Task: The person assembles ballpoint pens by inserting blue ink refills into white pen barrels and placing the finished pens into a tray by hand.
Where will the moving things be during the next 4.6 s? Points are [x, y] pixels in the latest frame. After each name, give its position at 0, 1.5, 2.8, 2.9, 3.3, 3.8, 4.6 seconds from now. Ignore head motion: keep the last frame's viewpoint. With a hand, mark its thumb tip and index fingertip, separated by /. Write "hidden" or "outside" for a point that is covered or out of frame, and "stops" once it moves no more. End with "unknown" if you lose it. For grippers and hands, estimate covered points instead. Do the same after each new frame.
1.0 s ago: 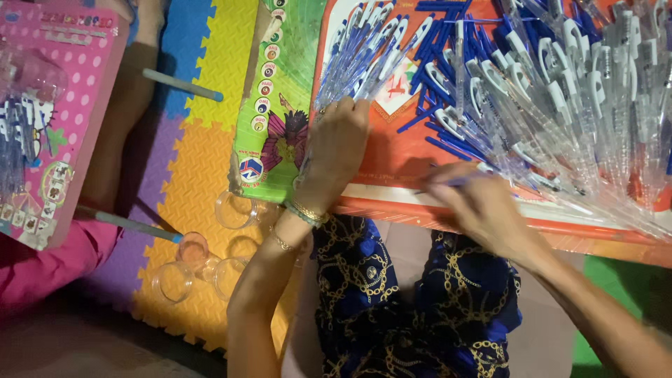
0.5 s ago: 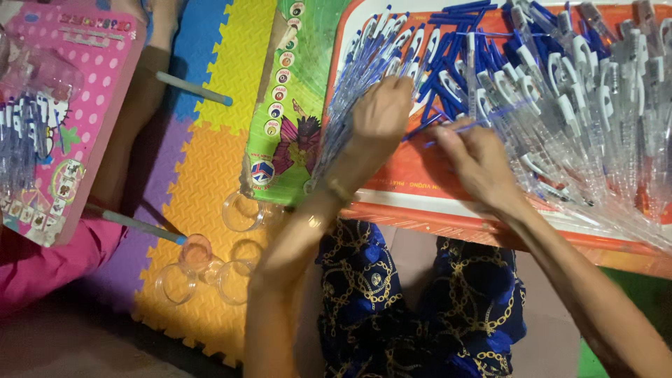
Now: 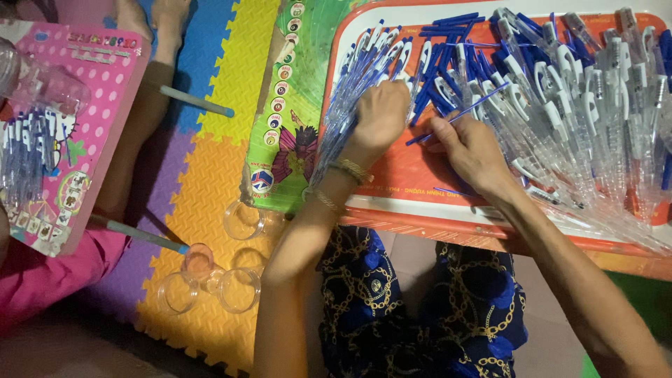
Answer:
thin blue ink refill: [469, 108] [531, 168] [522, 154] [526, 153] [533, 161] [528, 165] [522, 159]
clear pen with white clip: hidden [438, 177] [453, 181] [455, 181] [462, 176] stops
left hand: [394, 101]/[396, 100] [438, 157]/[450, 150] [453, 163]/[457, 156] [456, 161]/[458, 154] [453, 126]/[460, 125] [452, 119]/[454, 121] [457, 115]/[460, 125]
right hand: [430, 119]/[425, 137] [465, 165]/[474, 161] [466, 157]/[478, 156] [469, 158]/[479, 157] [471, 156]/[481, 156] [470, 160]/[479, 161] [472, 157]/[475, 161]

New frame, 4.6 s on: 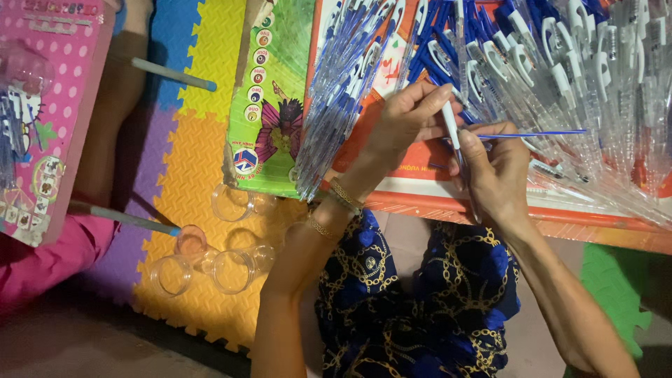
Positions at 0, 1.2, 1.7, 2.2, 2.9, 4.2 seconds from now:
thin blue ink refill: [522, 134] [521, 132] [529, 131] [529, 142] [477, 114] hidden
clear pen with white clip: [459, 158] [463, 157] [456, 164] [460, 171] [477, 142] [467, 135]
left hand: [452, 86]/[455, 97] [460, 83]/[462, 92] [463, 94]/[469, 100] [454, 77]/[455, 86] [437, 128]/[449, 112] [423, 128]/[435, 131]
right hand: [468, 133]/[470, 137] [469, 127]/[474, 139] [469, 135]/[473, 143] [459, 142]/[468, 147] [475, 156]/[499, 152] [468, 147]/[475, 142]

